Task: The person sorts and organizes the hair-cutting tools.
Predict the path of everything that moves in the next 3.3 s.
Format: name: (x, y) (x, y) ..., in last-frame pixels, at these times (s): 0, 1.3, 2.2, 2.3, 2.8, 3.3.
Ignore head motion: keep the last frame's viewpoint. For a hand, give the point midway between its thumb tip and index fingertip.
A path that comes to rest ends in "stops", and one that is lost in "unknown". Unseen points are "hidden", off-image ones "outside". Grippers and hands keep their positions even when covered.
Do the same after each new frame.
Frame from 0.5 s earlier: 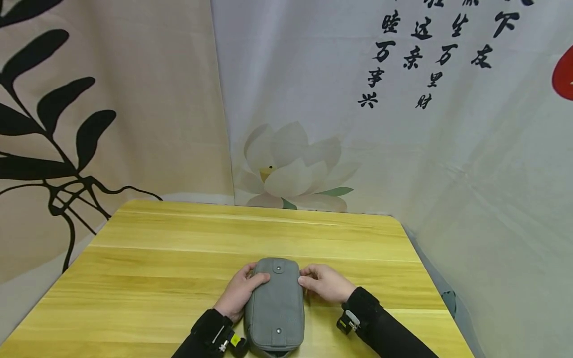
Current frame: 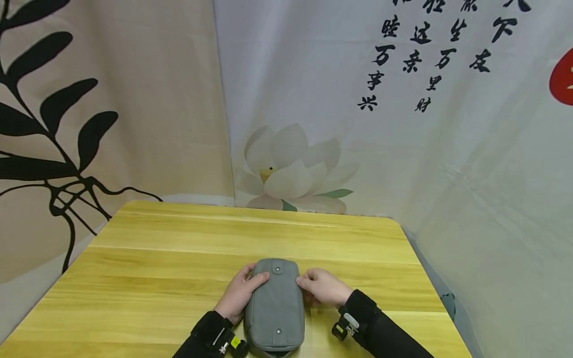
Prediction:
gray zippered tool pouch: (275, 305) (267, 301) (268, 281) (274, 278) stops
left hand: (263, 267) (250, 262) (240, 262) (255, 268) (267, 282) (267, 281)
right hand: (297, 287) (297, 303) (304, 290) (310, 281) (311, 278) (292, 303)

